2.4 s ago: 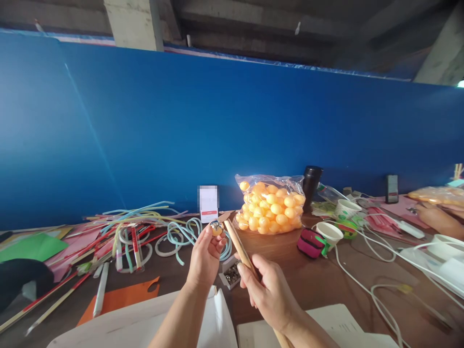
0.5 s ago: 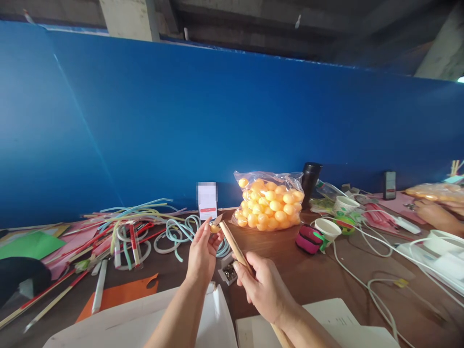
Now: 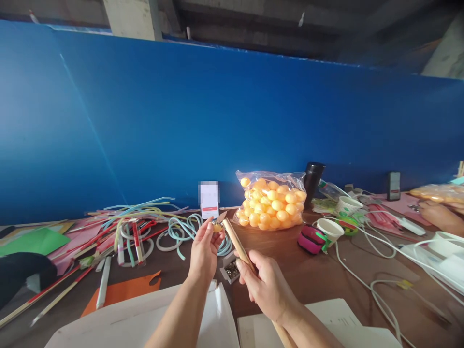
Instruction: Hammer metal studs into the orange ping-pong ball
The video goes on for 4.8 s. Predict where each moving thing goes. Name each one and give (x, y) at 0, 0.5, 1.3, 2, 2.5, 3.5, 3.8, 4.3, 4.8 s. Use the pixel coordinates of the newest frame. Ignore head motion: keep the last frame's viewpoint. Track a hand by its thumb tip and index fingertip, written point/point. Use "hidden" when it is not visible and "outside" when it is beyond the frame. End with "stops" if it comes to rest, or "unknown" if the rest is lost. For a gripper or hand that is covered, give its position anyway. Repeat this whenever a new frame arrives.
wooden-handled hammer: (246, 260) (245, 260) (246, 259) (259, 259) (260, 262) (251, 245) stops
left hand: (211, 225)/(211, 217) (212, 226)/(211, 218) (213, 225)/(212, 217) (211, 227)/(211, 219) (210, 227)/(211, 221) (215, 227)/(217, 219) (216, 228)/(218, 219) (218, 229)/(223, 221) (217, 229)/(222, 223)
right hand: (238, 261)/(234, 264) (238, 259)/(233, 262) (239, 259)/(235, 265) (252, 249)/(253, 259) (259, 263)/(260, 261) (244, 257)/(238, 257) (234, 265)/(232, 263) (235, 265)/(230, 259) (232, 266)/(228, 259)

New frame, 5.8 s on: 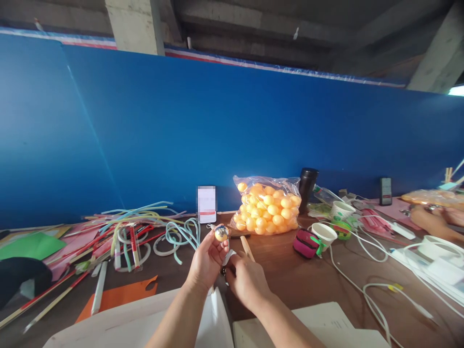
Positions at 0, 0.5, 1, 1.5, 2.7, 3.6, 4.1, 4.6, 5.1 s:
studded orange ping-pong ball: (221, 233) (221, 231) (220, 231) (219, 230) (243, 243) stops
left hand: (216, 233)/(220, 228) (215, 231)/(219, 228) (214, 231)/(218, 224) (214, 230)/(218, 223) (237, 241)/(243, 237) stops
right hand: (231, 269)/(226, 264) (237, 254)/(236, 261) (233, 265)/(229, 267) (231, 269)/(226, 268) (256, 241)/(255, 239) (248, 246)/(247, 247) stops

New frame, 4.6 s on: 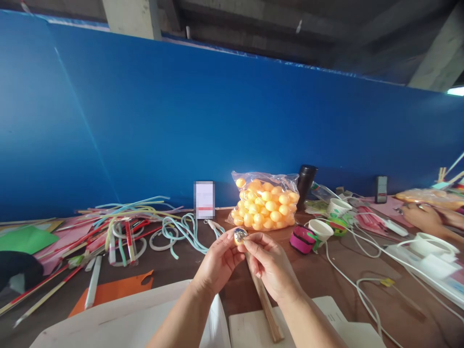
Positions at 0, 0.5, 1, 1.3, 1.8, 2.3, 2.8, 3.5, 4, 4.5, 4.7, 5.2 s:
wooden-handled hammer: (259, 284) (259, 284) (259, 284) (259, 284) (259, 284) (259, 284) (259, 284) (248, 251) (233, 255) (235, 256) stops
studded orange ping-pong ball: (241, 237) (239, 237) (239, 236) (240, 236) (239, 235) (239, 237) (225, 227) (212, 225) stops
left hand: (234, 234)/(242, 230) (234, 234)/(241, 231) (233, 235)/(241, 230) (233, 234)/(241, 230) (233, 234)/(240, 229) (233, 236)/(240, 228) (219, 226)/(226, 224) (206, 225)/(211, 222) (205, 225)/(208, 224) (206, 226)/(207, 225) (206, 226)/(208, 224) (211, 227)/(212, 225)
right hand: (246, 240)/(246, 244) (244, 240)/(244, 244) (245, 241)/(245, 243) (245, 241)/(245, 243) (245, 241)/(245, 243) (244, 240)/(246, 246) (248, 248)/(253, 249) (245, 244)/(238, 247) (234, 259)/(234, 272) (235, 258)/(235, 274) (236, 256)/(233, 267) (236, 256)/(235, 269)

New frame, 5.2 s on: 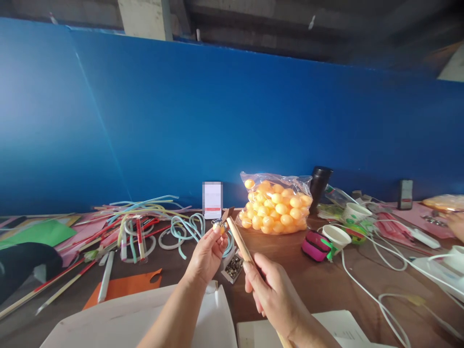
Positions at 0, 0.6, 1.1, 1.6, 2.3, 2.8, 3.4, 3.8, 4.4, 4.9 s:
right hand: (245, 261)/(244, 274) (246, 262)/(243, 274) (245, 268)/(247, 286) (245, 265)/(247, 285) (246, 264)/(243, 273) (245, 264)/(242, 278) (245, 263)/(247, 283) (246, 264)/(246, 283) (246, 263)/(247, 282) (246, 264)/(245, 279)

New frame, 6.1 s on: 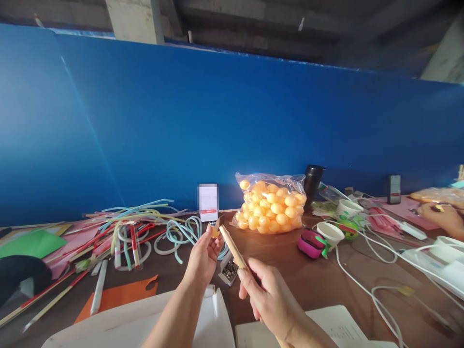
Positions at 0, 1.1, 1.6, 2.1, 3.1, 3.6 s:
wooden-handled hammer: (242, 266) (244, 264) (242, 265) (245, 264) (256, 270) (259, 283)
right hand: (240, 266)/(242, 285) (242, 264)/(240, 278) (240, 266)/(239, 281) (241, 264)/(239, 277) (256, 272)/(255, 268) (236, 237)/(232, 233)

